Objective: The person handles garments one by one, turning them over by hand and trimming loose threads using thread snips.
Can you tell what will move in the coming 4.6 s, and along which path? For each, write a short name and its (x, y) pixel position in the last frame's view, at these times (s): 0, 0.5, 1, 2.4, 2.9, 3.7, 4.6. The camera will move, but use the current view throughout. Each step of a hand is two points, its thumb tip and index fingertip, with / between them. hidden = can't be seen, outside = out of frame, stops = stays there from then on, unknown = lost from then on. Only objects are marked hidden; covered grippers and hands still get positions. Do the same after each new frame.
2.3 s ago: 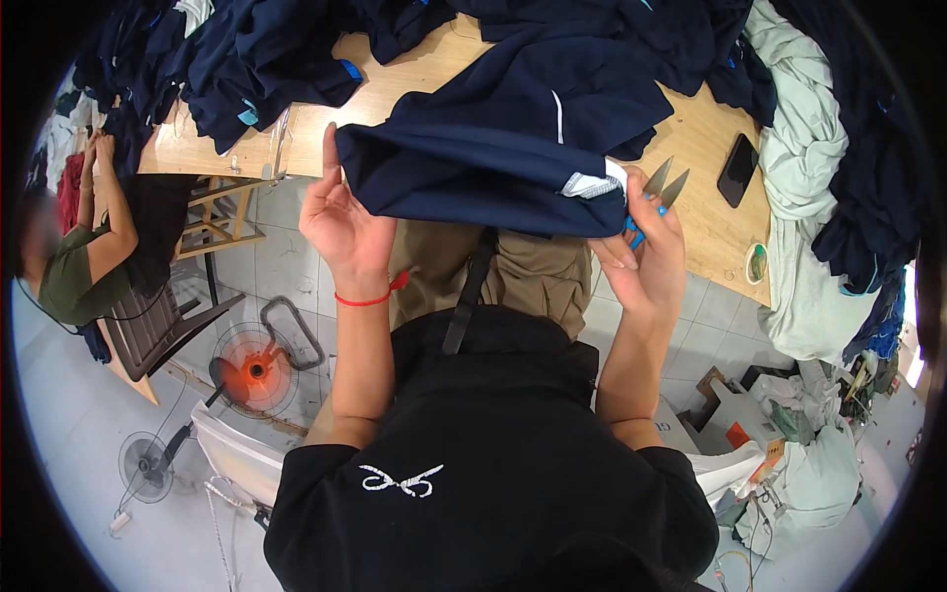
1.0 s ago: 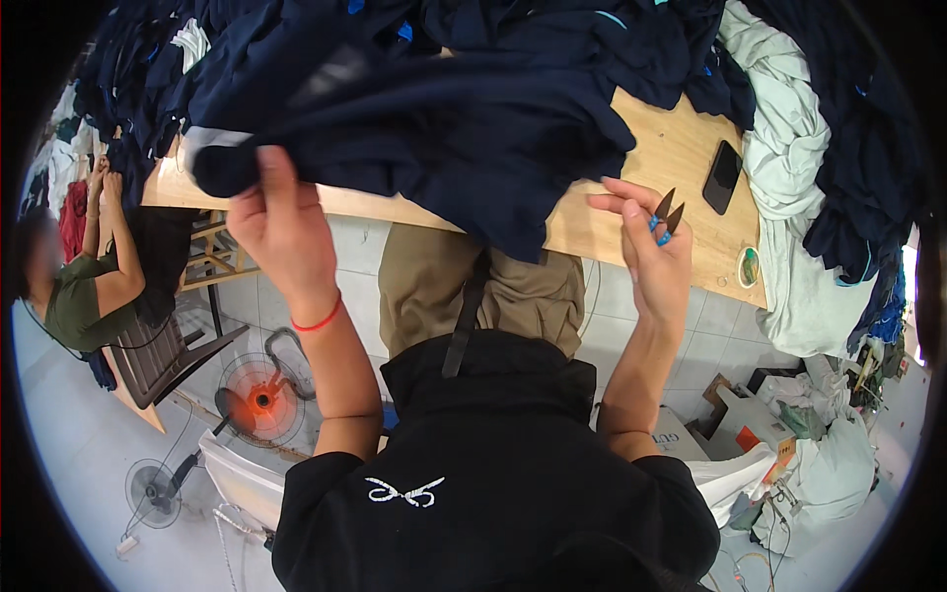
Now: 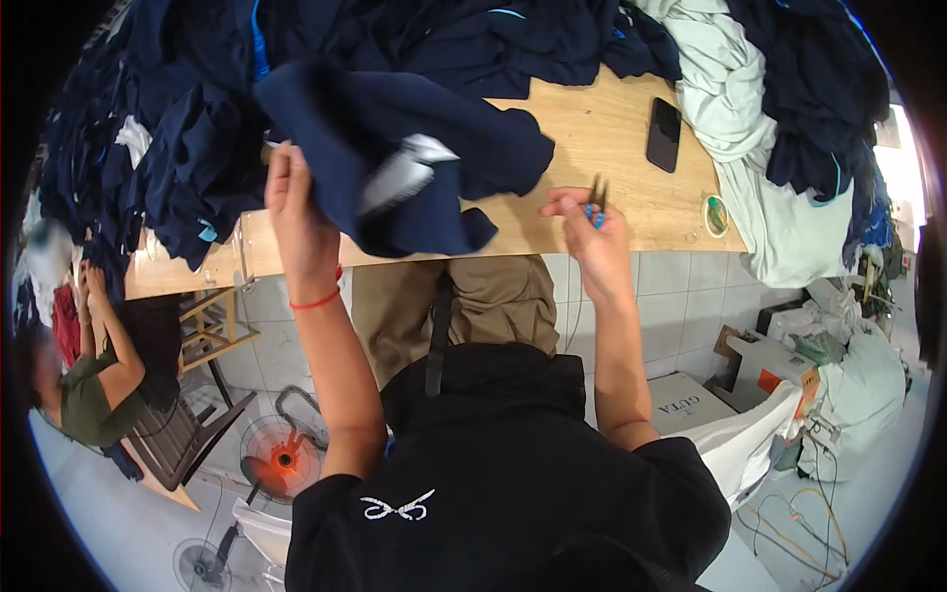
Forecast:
navy shorts with white stripes: (407, 155) (435, 180) (431, 181) (430, 191) (441, 185) (417, 182) (403, 183)
blue-handled thread snips: (595, 206) (602, 201) (507, 202) (587, 211) (584, 224) (513, 232) (515, 255)
left hand: (293, 163)/(316, 142) (350, 207)/(338, 198) (426, 245)/(412, 215) (284, 249)/(321, 207) (299, 242)/(340, 189) (416, 264)/(451, 254) (407, 261)/(370, 217)
right hand: (567, 201)/(555, 199) (574, 198)/(564, 194) (466, 217)/(462, 211) (573, 200)/(563, 200) (579, 200)/(570, 197) (500, 214)/(495, 210) (465, 252)/(450, 234)

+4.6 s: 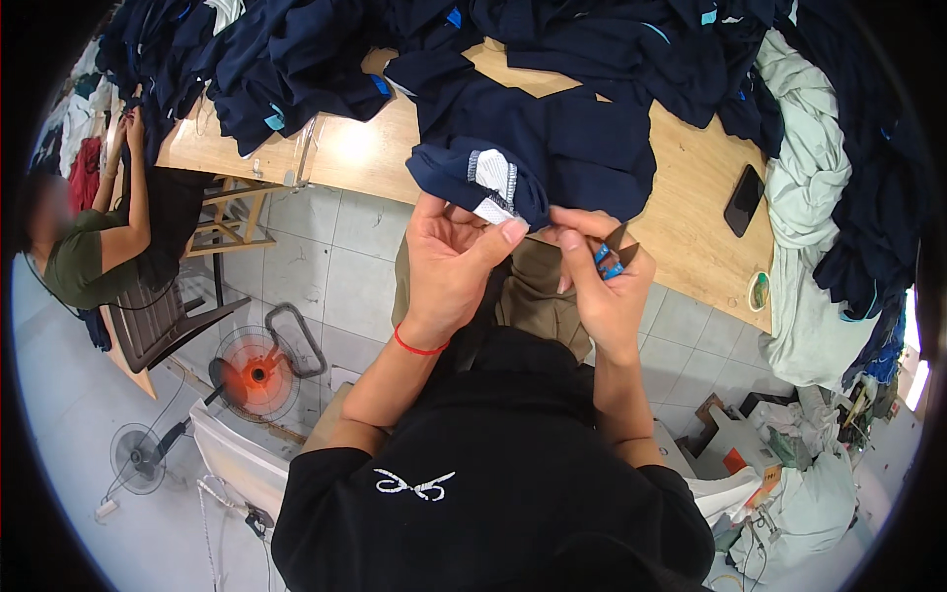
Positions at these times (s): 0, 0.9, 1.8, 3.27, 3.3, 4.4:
navy shorts with white stripes: (530, 145) (539, 149) (536, 151) (523, 152) (522, 153) (488, 180)
blue-handled thread snips: (611, 256) (598, 253) (601, 268) (661, 232) (658, 230) (662, 211)
left hand: (509, 224)/(482, 165) (532, 233)/(500, 142) (520, 218)/(521, 174) (393, 178)/(361, 160) (391, 190)/(371, 169) (326, 189)/(352, 178)
right hand: (562, 235)/(556, 213) (562, 250)/(588, 231) (562, 245)/(580, 252) (637, 214)/(637, 211) (635, 213)/(636, 208) (643, 197)/(646, 204)

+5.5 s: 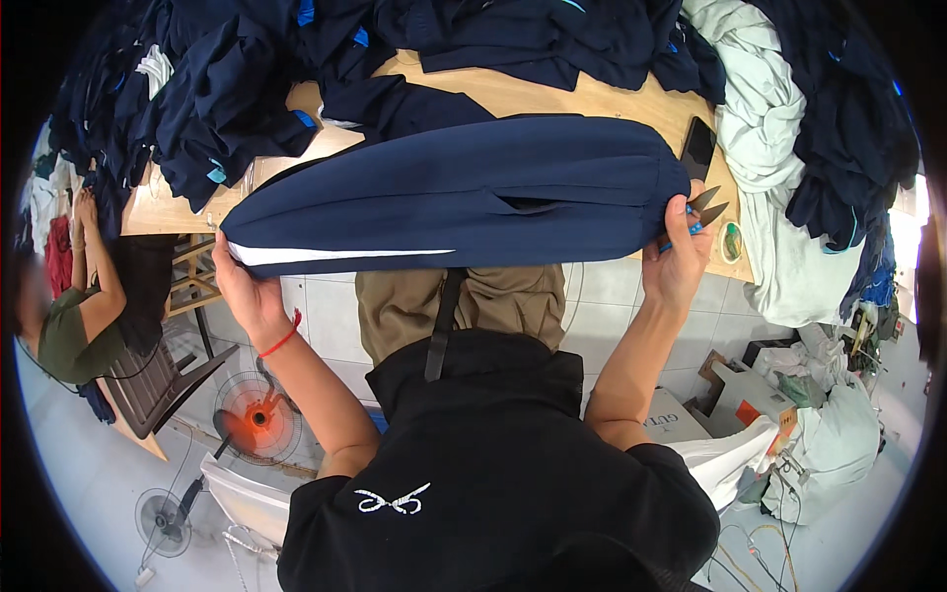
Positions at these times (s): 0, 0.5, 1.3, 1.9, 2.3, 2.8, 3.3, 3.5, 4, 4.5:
navy shorts with white stripes: (466, 189) (483, 198) (479, 174) (480, 174) (472, 156) (453, 156) (480, 159) (465, 177) (471, 164) (459, 164)
blue-handled thread snips: (692, 218) (699, 229) (617, 182) (642, 189) (638, 195) (665, 183) (689, 198) (671, 175) (650, 197) (645, 197)
left hand: (218, 235)/(232, 221) (215, 233)/(233, 226) (354, 192)/(349, 172) (389, 211)/(389, 221) (390, 201)/(362, 175) (269, 181)/(274, 176) (321, 201)/(314, 202) (301, 160)/(294, 159) (339, 220)/(324, 209) (303, 224)/(305, 208)
right hand: (676, 193)/(679, 195) (665, 210)/(671, 208) (594, 175)/(586, 170) (608, 180)/(615, 172) (615, 179)/(612, 174) (651, 166)/(652, 171) (673, 177)/(671, 180) (655, 157)/(654, 158) (635, 184)/(629, 179) (630, 190)/(627, 185)

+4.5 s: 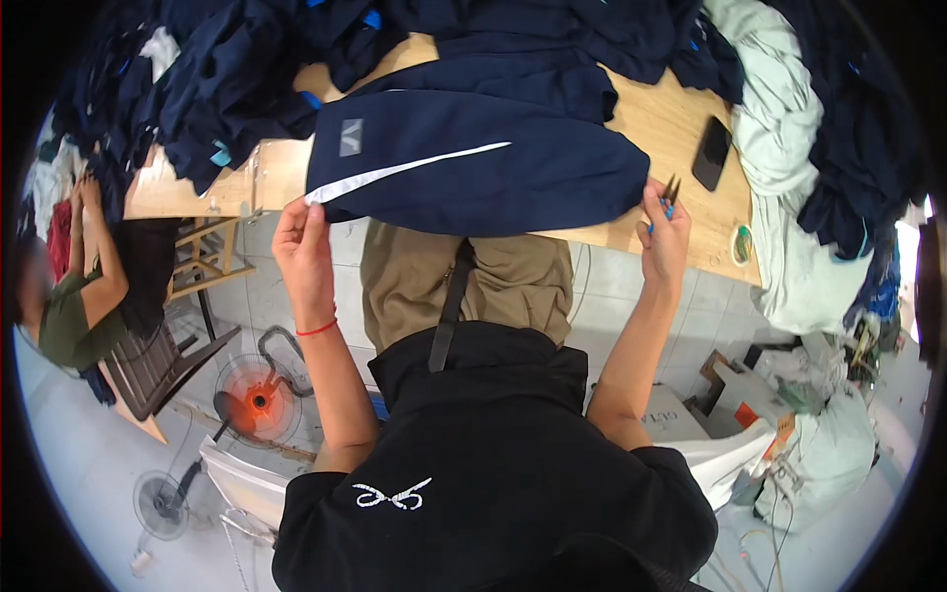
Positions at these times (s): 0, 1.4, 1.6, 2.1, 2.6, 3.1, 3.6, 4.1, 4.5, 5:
navy shorts with white stripes: (481, 152) (532, 144) (534, 153) (534, 161) (500, 144) (526, 164) (492, 155) (492, 153) (465, 148) (479, 152)
blue-handled thread snips: (666, 200) (672, 181) (677, 197) (693, 209) (692, 204) (743, 231) (686, 223) (682, 217) (686, 211) (626, 209)
left hand: (317, 205)/(319, 189) (350, 174)/(350, 154) (394, 177)/(382, 151) (400, 154)/(400, 144) (406, 167)/(383, 133) (347, 152)/(344, 150) (407, 177)/(381, 143) (450, 203)/(439, 182) (360, 163)/(338, 143) (446, 165)/(420, 109)
right hand: (652, 191)/(649, 186) (658, 165)/(649, 165) (663, 182)/(654, 180) (668, 185)/(674, 187) (677, 186)/(674, 180) (723, 196)/(721, 198) (676, 204)/(668, 203) (670, 203)/(668, 197) (669, 196)/(667, 190) (609, 197)/(604, 195)

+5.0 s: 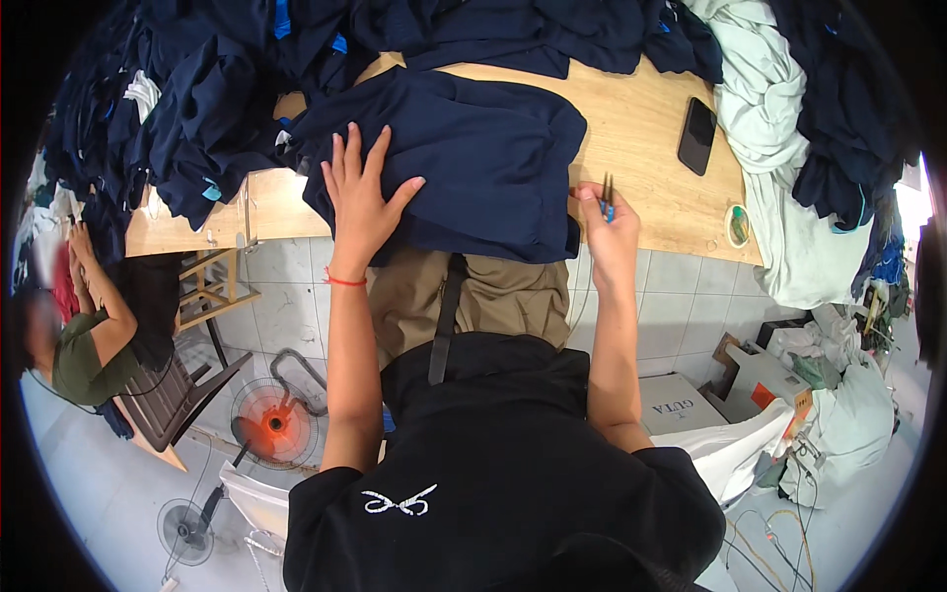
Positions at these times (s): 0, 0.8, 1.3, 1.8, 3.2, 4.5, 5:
navy shorts with white stripes: (451, 163) (450, 165) (449, 166) (488, 152) hidden hidden hidden
blue-handled thread snips: (607, 200) (598, 155) (629, 163) hidden (576, 152) (578, 143) (588, 148)
left hand: (420, 180)/(387, 129) (447, 199)/(458, 186) (471, 205)/(452, 136) (424, 191)/(422, 171) (395, 150)/(362, 123) (392, 157)/(372, 132) (430, 373)/(444, 361)
right hand: (587, 190)/(583, 188) (561, 150)/(577, 162) (591, 153)/(600, 156) (531, 216)/(559, 146) (594, 164)/(608, 137) (597, 153)/(614, 125) (596, 161)/(610, 128)

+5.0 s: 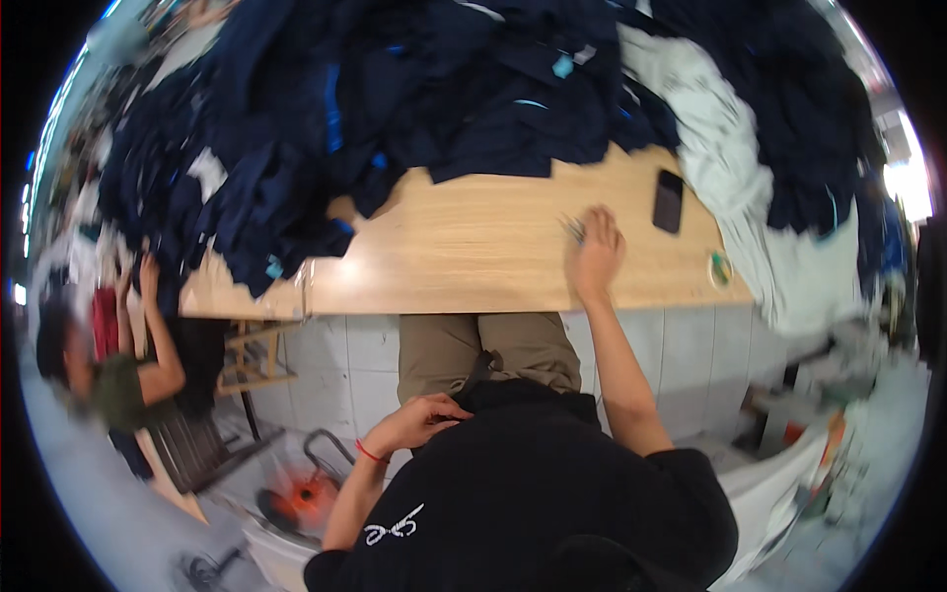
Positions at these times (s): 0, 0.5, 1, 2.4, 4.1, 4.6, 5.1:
blue-handled thread snips: (576, 231) (580, 231) (587, 234) (569, 273) hidden (659, 280) (669, 266)
navy shorts with blue stripes: (289, 192) (289, 192) (315, 203) (461, 252) (467, 288) (467, 276) (469, 262)
left hand: (458, 422)/(470, 413) (454, 329)/(452, 310) (354, 197)/(343, 183) (455, 307)/(442, 309) (294, 325)/(306, 316) (287, 319)/(312, 299) (274, 325)/(316, 280)
right hand: (584, 240)/(591, 211) (588, 235)/(594, 206) (593, 235)/(598, 211) (547, 263)/(551, 255) (670, 220)/(656, 198) (667, 220)/(649, 198) (675, 230)/(657, 204)

